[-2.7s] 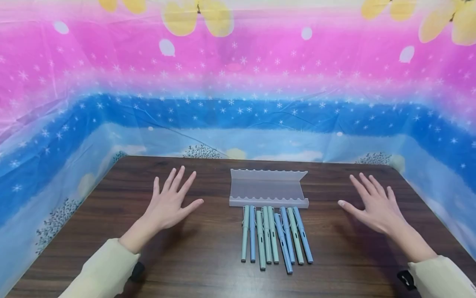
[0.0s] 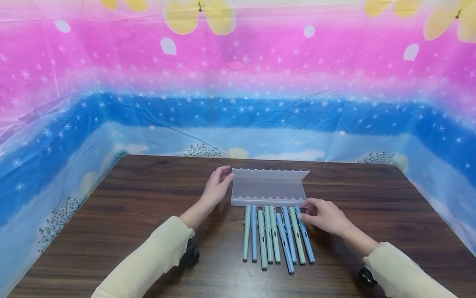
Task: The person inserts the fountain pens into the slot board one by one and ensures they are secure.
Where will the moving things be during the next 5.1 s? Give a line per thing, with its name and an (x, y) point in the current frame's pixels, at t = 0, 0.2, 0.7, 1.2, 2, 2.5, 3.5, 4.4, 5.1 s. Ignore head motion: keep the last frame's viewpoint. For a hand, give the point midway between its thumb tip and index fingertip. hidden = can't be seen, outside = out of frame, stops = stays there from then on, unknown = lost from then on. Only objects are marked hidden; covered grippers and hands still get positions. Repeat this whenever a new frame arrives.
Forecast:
blue fountain pen: (305, 236) (305, 236) (306, 236) (309, 237) (316, 238) (312, 225) (310, 196) (311, 179) (306, 174)
right hand: (292, 208) (292, 208) (289, 209) (292, 209) (293, 210) (293, 198) (301, 171) (303, 158) (300, 156)

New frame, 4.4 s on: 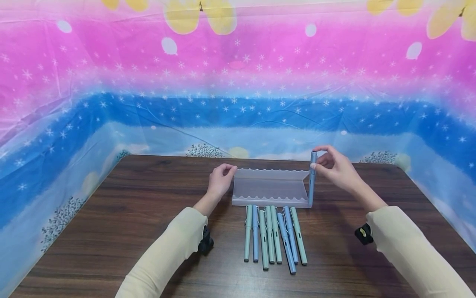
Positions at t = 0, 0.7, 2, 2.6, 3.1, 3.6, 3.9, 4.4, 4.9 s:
right hand: (304, 158) (301, 156) (298, 161) (298, 160) (300, 159) (305, 161) (305, 168) (300, 179) (291, 195)

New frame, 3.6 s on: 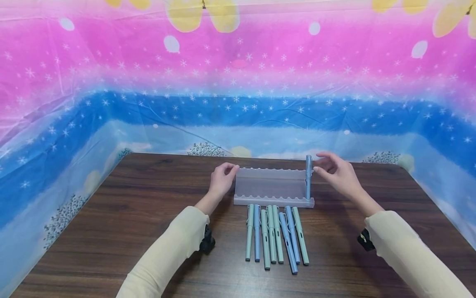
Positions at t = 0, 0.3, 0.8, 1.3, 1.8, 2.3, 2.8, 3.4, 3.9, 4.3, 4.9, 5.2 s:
green fountain pen: (300, 236) (300, 236) (300, 236) (300, 236) (300, 236) (300, 236) (302, 238) (305, 240) (307, 241) (310, 239) (309, 232) (307, 228)
right hand: (307, 161) (307, 167) (302, 179) (293, 195) (290, 204) (288, 207) unknown

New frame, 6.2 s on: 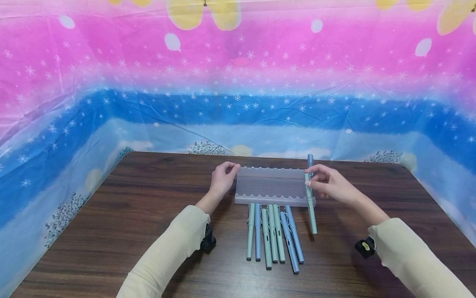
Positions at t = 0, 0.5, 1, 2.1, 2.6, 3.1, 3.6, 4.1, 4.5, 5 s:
green fountain pen: (310, 203) (311, 193) (310, 179) (305, 176) stops
right hand: (298, 176) (301, 167) (304, 155) (301, 158) (298, 160) stops

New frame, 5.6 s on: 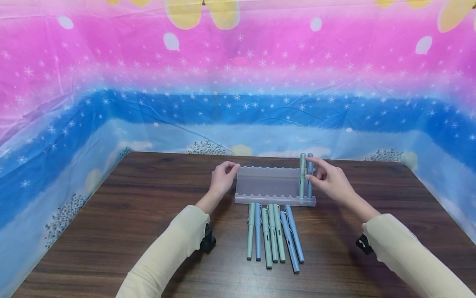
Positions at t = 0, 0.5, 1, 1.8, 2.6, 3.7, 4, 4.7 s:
blue fountain pen: (295, 233) (295, 233) (295, 233) (295, 233) (295, 235) (306, 237) (306, 238) (306, 232)
right hand: (298, 166) (294, 179) (291, 188) (283, 203) (279, 209) (285, 212) (286, 212) (288, 204)

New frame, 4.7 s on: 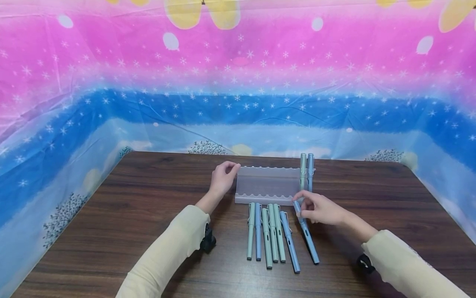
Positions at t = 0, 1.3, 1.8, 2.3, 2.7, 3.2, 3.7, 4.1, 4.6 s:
blue fountain pen: (306, 233) (305, 207) (305, 194) (304, 181) (302, 173) (300, 174) (298, 178) stops
right hand: (288, 204) (292, 182) (294, 171) (297, 160) (296, 154) (295, 158) (292, 161) stops

